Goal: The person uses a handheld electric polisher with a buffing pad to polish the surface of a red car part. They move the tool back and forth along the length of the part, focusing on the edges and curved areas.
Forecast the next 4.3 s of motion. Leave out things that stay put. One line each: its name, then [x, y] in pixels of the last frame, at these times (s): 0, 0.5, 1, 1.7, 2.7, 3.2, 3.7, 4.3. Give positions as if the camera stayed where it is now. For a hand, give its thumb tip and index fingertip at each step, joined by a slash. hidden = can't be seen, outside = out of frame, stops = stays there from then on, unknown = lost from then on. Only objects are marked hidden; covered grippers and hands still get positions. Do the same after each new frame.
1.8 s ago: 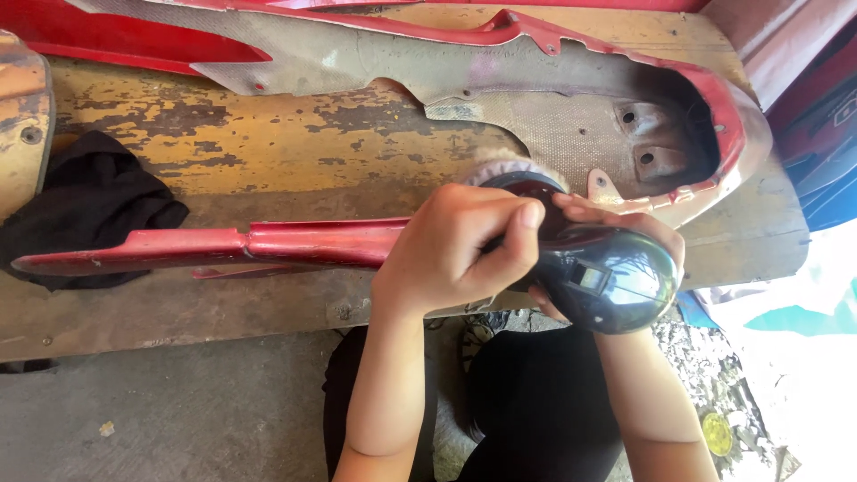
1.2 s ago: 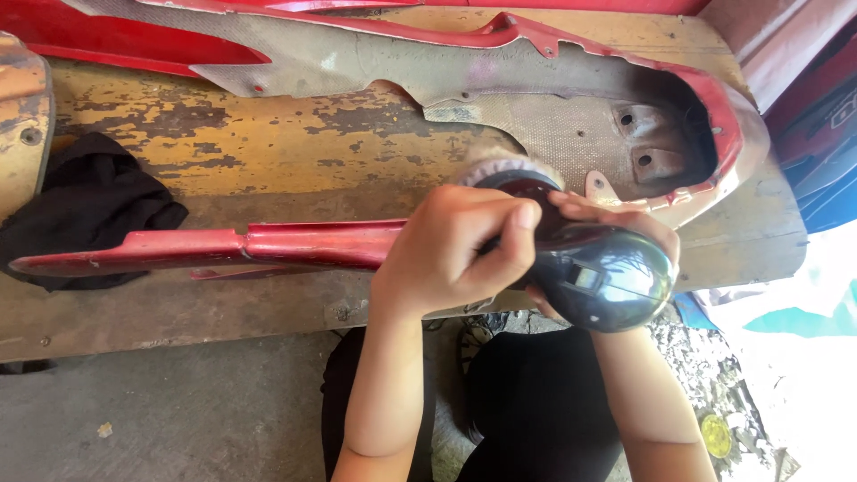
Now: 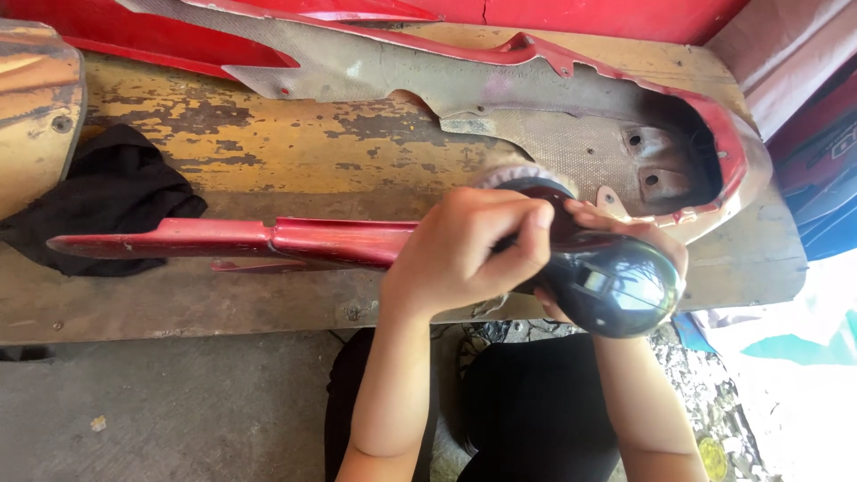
black electric polisher with buffing pad: [578, 254] [570, 257] [569, 255] [539, 248] [511, 243] [496, 243] [473, 247] [490, 254]
left hand: [552, 221]/[529, 241] [549, 226]/[522, 249] [553, 224]/[549, 239] [500, 213]/[490, 233] [462, 226]/[477, 237] [444, 207]/[440, 231] [406, 217]/[415, 236] [436, 222]/[436, 245]
right hand: [540, 305]/[637, 231] [540, 310]/[629, 235] [543, 298]/[635, 222] [513, 293]/[577, 216] [502, 288]/[587, 193] [466, 283]/[516, 204] [449, 291]/[515, 204] [467, 297]/[527, 213]

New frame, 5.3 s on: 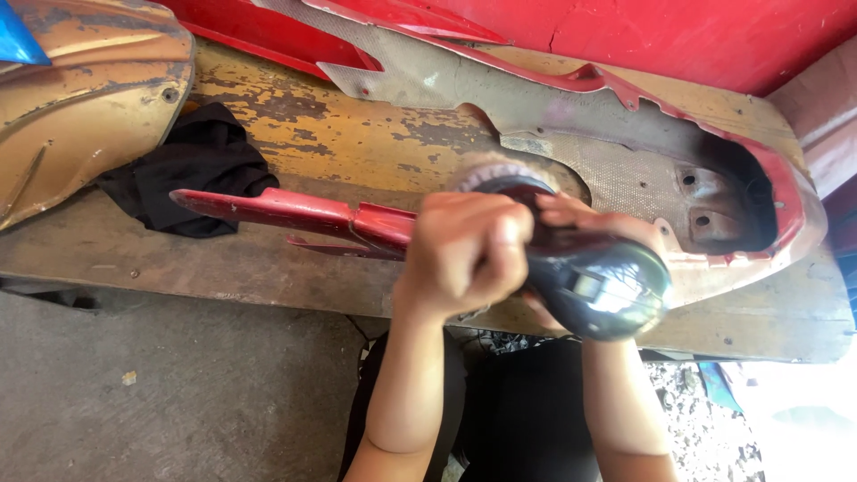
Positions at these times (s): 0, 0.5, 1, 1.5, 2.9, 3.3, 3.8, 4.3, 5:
black electric polisher with buffing pad: [562, 250] [532, 244] [540, 242] [548, 248] [483, 239] [530, 237] [517, 247] [481, 250] [490, 247]
left hand: [507, 212]/[499, 242] [474, 207]/[472, 235] [489, 211]/[487, 236] [502, 218]/[500, 241] [410, 221]/[415, 250] [489, 224]/[484, 243] [464, 233]/[459, 257] [407, 240]/[415, 272] [427, 236]/[432, 258]
right hand: [519, 291]/[593, 223] [496, 289]/[571, 217] [515, 289]/[590, 215] [521, 301]/[601, 227] [521, 232]/[528, 206] [516, 285]/[574, 211] [522, 254]/[558, 220] [509, 252]/[512, 231] [502, 285]/[550, 212]

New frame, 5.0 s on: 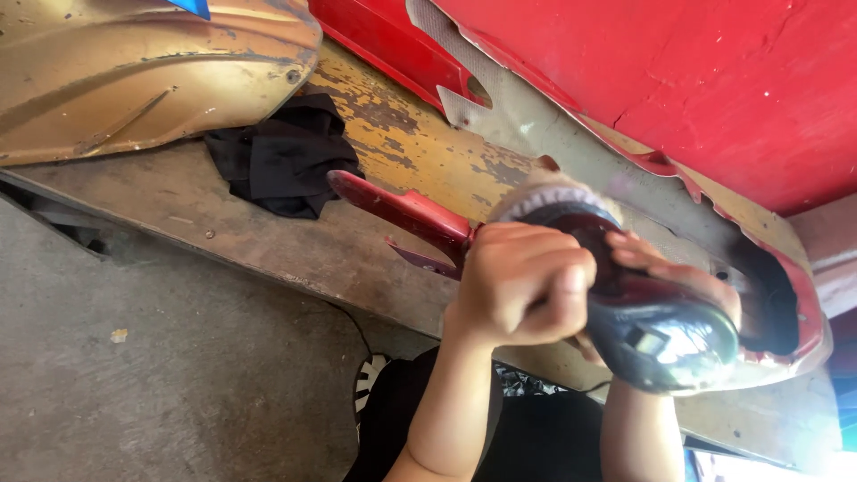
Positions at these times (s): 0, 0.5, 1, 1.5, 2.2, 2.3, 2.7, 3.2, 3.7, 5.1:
black electric polisher with buffing pad: [613, 287] [615, 282] [600, 283] [536, 277] [555, 283] [561, 277] [514, 280] [488, 261] [488, 257] [428, 236]
left hand: [581, 262]/[567, 283] [584, 263]/[569, 282] [556, 263]/[543, 283] [445, 265]/[460, 285] [482, 273]/[473, 295] [497, 268]/[483, 291] [411, 292]/[426, 302] [357, 287]/[397, 292] [359, 310]/[413, 285] [255, 311]/[345, 291]
right hand: [601, 324]/[659, 269] [587, 331]/[668, 266] [566, 339]/[633, 268] [593, 281]/[573, 248] [600, 300]/[585, 265] [609, 284]/[600, 257] [562, 301]/[548, 266] [533, 272]/[521, 239] [539, 266]/[528, 236] [464, 248]/[458, 222]

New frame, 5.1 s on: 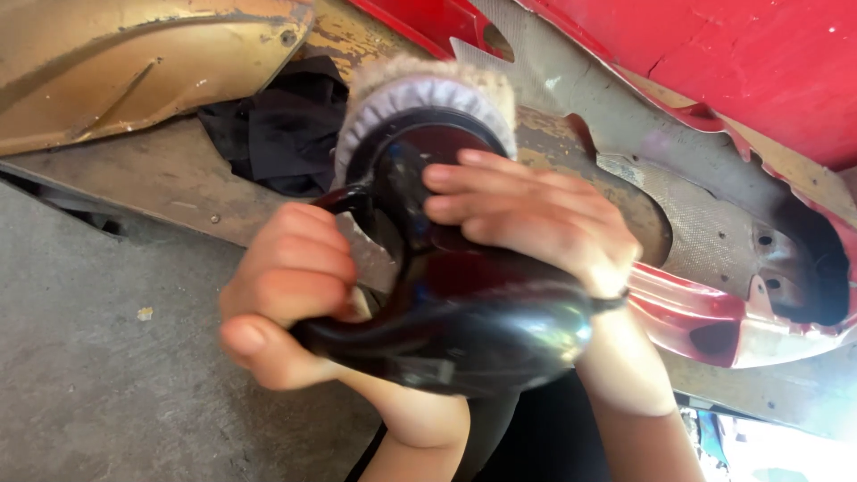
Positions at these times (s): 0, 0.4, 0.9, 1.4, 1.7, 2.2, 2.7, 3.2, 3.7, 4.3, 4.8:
black electric polisher with buffing pad: [439, 241] [448, 231] [437, 242] [426, 261] [408, 241] [473, 247] [551, 266] [578, 276] [579, 284] [619, 296] [628, 301]
left hand: [235, 340]/[345, 298] [222, 333]/[335, 284] [212, 350]/[336, 304] [188, 375]/[320, 326] [173, 358]/[296, 316] [298, 309]/[380, 293] [449, 290]/[465, 319] [524, 292]/[491, 331] [528, 299]/[496, 321] [619, 317]/[543, 333] [654, 314]/[569, 330]
right hand: [484, 259]/[476, 223] [486, 233]/[492, 200] [479, 248]/[475, 229] [448, 291]/[443, 260] [440, 265]/[429, 234] [516, 253]/[522, 229] [586, 281]/[592, 261] [609, 302]/[608, 270] [614, 308]/[609, 281] [639, 318]/[637, 294] [649, 322]/[645, 306]

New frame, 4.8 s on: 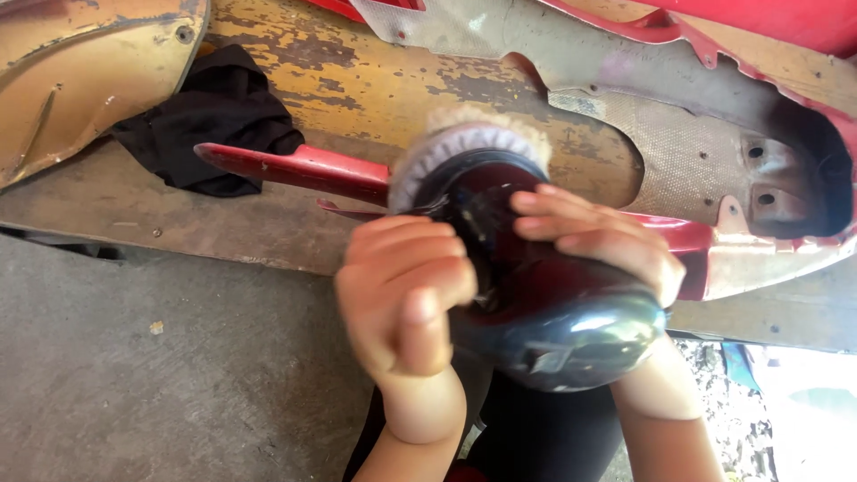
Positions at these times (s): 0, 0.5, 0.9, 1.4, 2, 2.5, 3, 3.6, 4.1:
black electric polisher with buffing pad: [512, 257] [511, 257] [524, 253] [562, 253] [589, 262] [624, 270] [626, 277] [680, 272] [704, 282]
left hand: [443, 280]/[440, 301] [444, 273]/[443, 300] [442, 249]/[437, 294] [513, 248]/[483, 282] [552, 263]/[515, 292] [628, 285]/[574, 294] [633, 288]/[572, 298] [694, 262]/[630, 281] [715, 267]/[658, 287]
right hand: [561, 273]/[563, 254] [547, 276]/[547, 248] [563, 258]/[567, 229] [605, 250]/[604, 232] [628, 264]/[631, 251] [645, 277]/[673, 268] [637, 291]/[665, 276] [700, 274]/[717, 261] [702, 296]/[727, 273]

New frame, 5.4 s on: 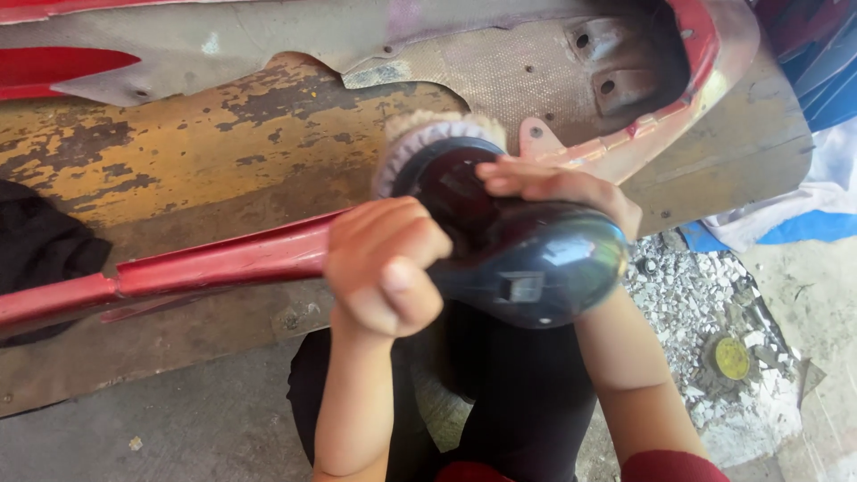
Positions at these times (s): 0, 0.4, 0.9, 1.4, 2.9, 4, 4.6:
black electric polisher with buffing pad: [493, 225] [513, 234] [528, 239] [528, 237] [563, 162] [627, 181] [636, 189]
left hand: [416, 240]/[425, 258] [466, 263]/[451, 279] [465, 253]/[450, 271] [442, 225]/[444, 256] [501, 39]/[485, 98] [594, 101]/[574, 133] [622, 126]/[593, 155]
right hand: [557, 204]/[541, 193] [551, 224]/[559, 210] [581, 235]/[568, 224] [587, 226]/[569, 200] [533, 187]/[619, 95] [566, 213]/[664, 133] [592, 224]/[682, 151]

